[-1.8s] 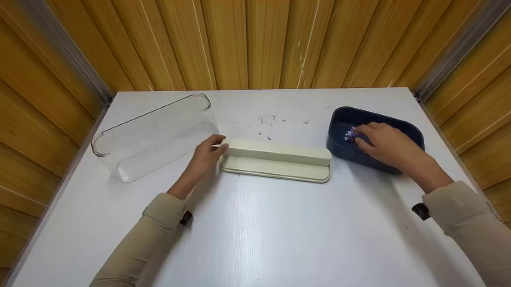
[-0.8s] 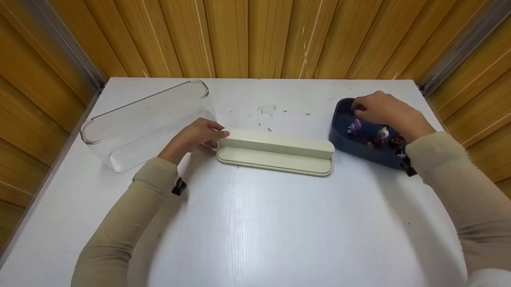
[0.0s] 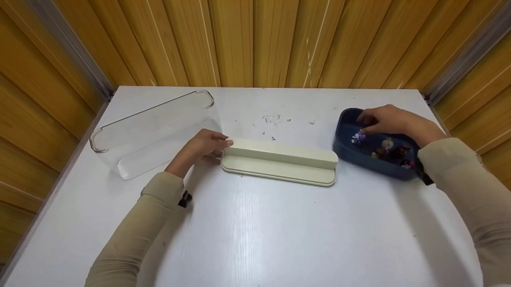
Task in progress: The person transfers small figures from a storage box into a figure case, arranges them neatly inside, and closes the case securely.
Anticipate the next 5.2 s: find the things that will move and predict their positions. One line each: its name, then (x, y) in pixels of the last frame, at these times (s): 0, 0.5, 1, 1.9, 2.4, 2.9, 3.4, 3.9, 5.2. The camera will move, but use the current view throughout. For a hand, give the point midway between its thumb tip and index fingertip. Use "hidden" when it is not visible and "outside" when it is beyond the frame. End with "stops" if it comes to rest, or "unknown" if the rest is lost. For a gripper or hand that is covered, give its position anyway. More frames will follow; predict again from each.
purple and white figure: (359, 138) (355, 138) (355, 137) (356, 137) (356, 137) (364, 128) (374, 118) (378, 117) (361, 125)
right hand: (363, 130) (358, 138) (359, 138) (360, 138) (360, 139) (368, 130) (376, 123) (379, 121) (364, 128)

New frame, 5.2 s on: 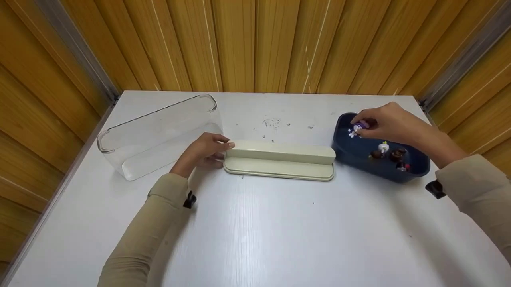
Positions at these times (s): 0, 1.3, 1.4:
purple and white figure: (358, 128) (330, 134) (328, 135)
right hand: (360, 132) (332, 139) (330, 140)

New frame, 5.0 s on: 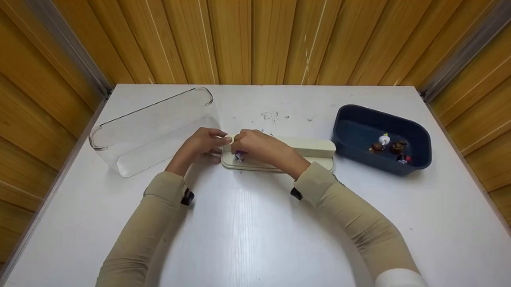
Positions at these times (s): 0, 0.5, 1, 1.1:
right hand: (242, 158) (241, 156) (245, 153) (252, 149)

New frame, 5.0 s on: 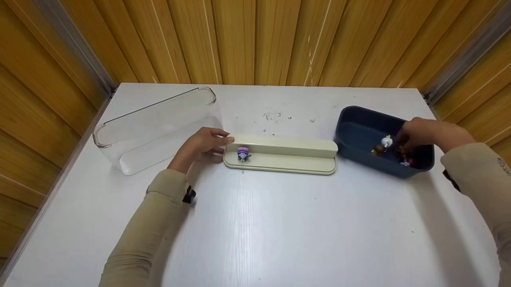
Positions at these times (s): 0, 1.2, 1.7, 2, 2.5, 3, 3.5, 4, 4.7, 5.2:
dark brown figure: (402, 150) (401, 149) (402, 150) (402, 149) (414, 144) (413, 137) (407, 135) (398, 133) (381, 132) (369, 137)
right hand: (404, 151) (404, 152) (403, 152) (405, 155) (416, 149) (417, 143) (411, 140) (401, 138) (383, 138) (374, 144)

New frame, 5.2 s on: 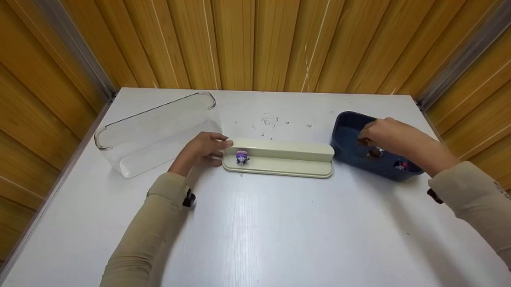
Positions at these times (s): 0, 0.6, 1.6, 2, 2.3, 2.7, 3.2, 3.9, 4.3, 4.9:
dark brown figure: (364, 141) (352, 145) (350, 144) (348, 146) (348, 146) (346, 146) (342, 150) (332, 152) (326, 155) (321, 156)
right hand: (369, 148) (357, 152) (356, 151) (353, 152) (353, 152) (351, 152) (348, 155) (337, 156) (332, 156) (327, 159)

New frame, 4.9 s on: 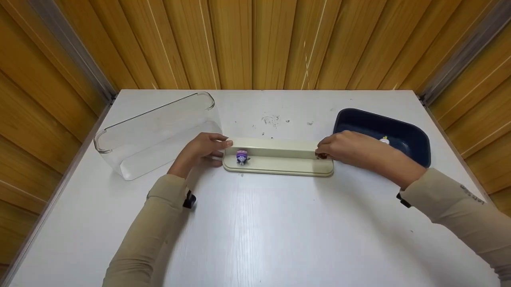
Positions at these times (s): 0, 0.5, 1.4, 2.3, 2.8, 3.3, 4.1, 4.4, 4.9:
dark brown figure: (322, 155) (319, 156) (316, 155) (313, 157) (312, 158) (305, 159) (301, 160) stops
right hand: (328, 157) (326, 158) (322, 159) (319, 161) (318, 163) (311, 164) (307, 164) stops

